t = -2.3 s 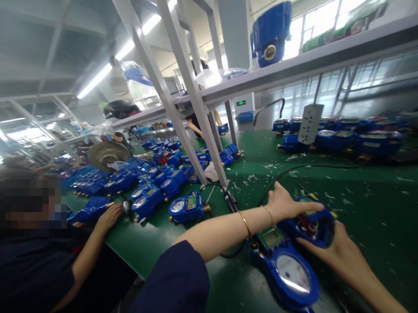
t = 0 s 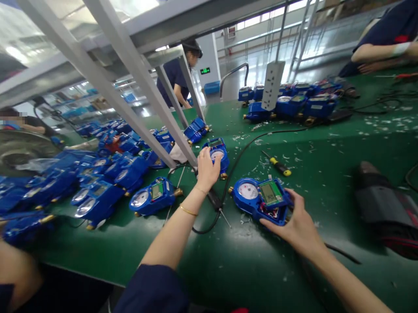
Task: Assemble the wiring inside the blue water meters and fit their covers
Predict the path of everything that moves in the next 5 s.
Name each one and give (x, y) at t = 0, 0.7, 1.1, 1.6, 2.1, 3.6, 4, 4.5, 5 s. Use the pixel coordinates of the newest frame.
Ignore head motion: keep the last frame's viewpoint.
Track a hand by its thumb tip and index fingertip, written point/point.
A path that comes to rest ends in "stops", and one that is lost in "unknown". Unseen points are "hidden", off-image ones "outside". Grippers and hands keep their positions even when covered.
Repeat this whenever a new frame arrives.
blue display module with cover flap: (270, 193) (271, 183) (259, 193) (262, 191) (266, 184) (285, 185) stops
left hand: (220, 155)/(216, 150) (266, 197)/(259, 169) (247, 200)/(240, 183) (248, 197)/(241, 180) (253, 186)/(243, 174) (268, 190)/(269, 193) (268, 191)/(270, 195) (269, 195)/(270, 192) (273, 193)/(269, 196)
right hand: (262, 216)/(284, 188) (263, 217)/(283, 182) (266, 218)/(281, 182) (269, 221)/(287, 179) (274, 216)/(273, 203) (296, 194)/(302, 198) (278, 185)/(277, 189) (282, 185)/(282, 187) (274, 184)/(276, 189)

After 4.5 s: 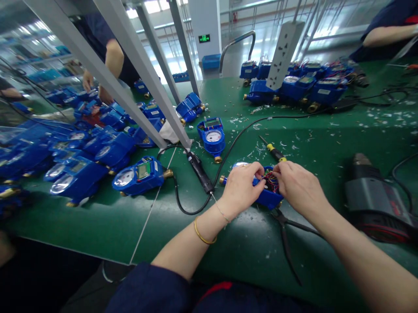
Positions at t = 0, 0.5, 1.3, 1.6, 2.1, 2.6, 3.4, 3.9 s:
open blue water meter with exposed wires: (260, 187) (260, 187) (260, 187) (260, 187) (260, 187) (260, 187) (257, 199) (260, 199)
blue display module with cover flap: (286, 172) (286, 172) (286, 172) (286, 172) (286, 172) (286, 172) (286, 172) (274, 176)
left hand: (263, 181)/(264, 179) (267, 180)/(262, 183) (265, 170)/(265, 174) (263, 171)/(263, 174) (262, 173)/(264, 176) (247, 148)/(253, 156) (246, 182)/(248, 177) (248, 186)/(248, 178)
right hand: (277, 173)/(276, 175) (269, 171)/(270, 176) (272, 173)/(270, 177) (273, 176)/(272, 183) (271, 182)/(270, 189) (274, 188)/(268, 195) (271, 201)/(276, 202) (283, 177)/(287, 185)

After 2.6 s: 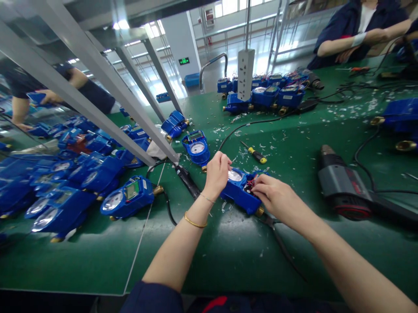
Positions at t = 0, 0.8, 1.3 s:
open blue water meter with exposed wires: (243, 190) (242, 201) (245, 201)
left hand: (226, 156)/(234, 162) (230, 186)/(232, 181) (233, 190)/(233, 183)
right hand: (256, 188)/(253, 196) (255, 201)/(259, 201) (260, 176)/(265, 184)

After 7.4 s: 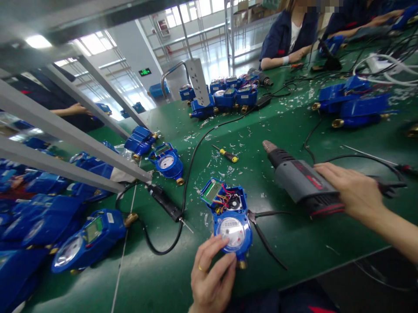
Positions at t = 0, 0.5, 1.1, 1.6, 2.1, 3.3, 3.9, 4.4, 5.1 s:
blue display module with cover flap: (210, 191) (210, 191) (207, 188) hidden hidden (210, 204) (206, 215) (202, 224) (204, 232)
left hand: (227, 258)/(234, 257) (223, 224)/(227, 225) (233, 192)/(234, 196) (226, 193)/(225, 197) (230, 194)/(228, 204) (218, 189)/(215, 196) (209, 201)/(200, 195) (202, 209)/(200, 203) (206, 194)/(203, 213)

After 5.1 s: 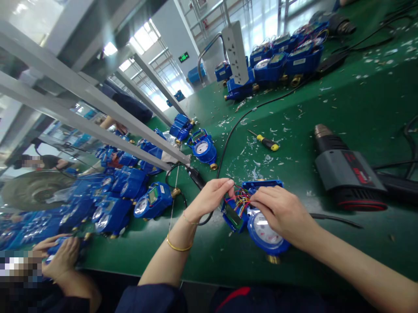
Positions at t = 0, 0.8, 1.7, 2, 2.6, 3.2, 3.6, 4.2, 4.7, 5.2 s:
blue display module with cover flap: (233, 216) (229, 215) (264, 176) (264, 176) (264, 176) (265, 172) (269, 164) (279, 193) (277, 199) (280, 201)
left hand: (237, 181)/(233, 198) (237, 181)/(231, 195) (252, 191)/(247, 194) (260, 193)/(253, 195) (250, 190)/(253, 194) (250, 179)/(252, 183) (259, 181)/(253, 187) (243, 187)/(240, 189) (295, 216)/(268, 204) (297, 232)/(265, 204)
right hand: (253, 200)/(252, 206) (277, 200)/(287, 206) (271, 210)/(279, 190) (270, 210)/(277, 194) (263, 193)/(261, 194) (269, 175)/(274, 159) (260, 166)/(258, 142) (270, 178)/(277, 179) (278, 176)/(288, 181) (274, 191)/(285, 191)

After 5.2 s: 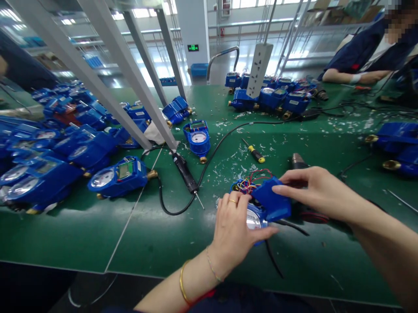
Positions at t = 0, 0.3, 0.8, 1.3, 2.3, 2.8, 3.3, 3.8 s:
blue display module with cover flap: (272, 199) (267, 205) (257, 231) (262, 232) (245, 223) (230, 216) (238, 213) (240, 211)
left hand: (276, 230)/(253, 202) (277, 234)/(264, 238) (257, 255)/(245, 255) (257, 253)/(249, 259) (258, 235)/(240, 215) (233, 233)/(236, 197) (232, 222)/(240, 191) (233, 218)/(241, 191)
right hand: (271, 189)/(274, 194) (266, 194)/(278, 206) (269, 226)/(268, 224) (272, 225)/(270, 222) (282, 234)/(276, 214) (295, 251)/(287, 228) (293, 248)/(274, 213) (290, 250)/(277, 213)

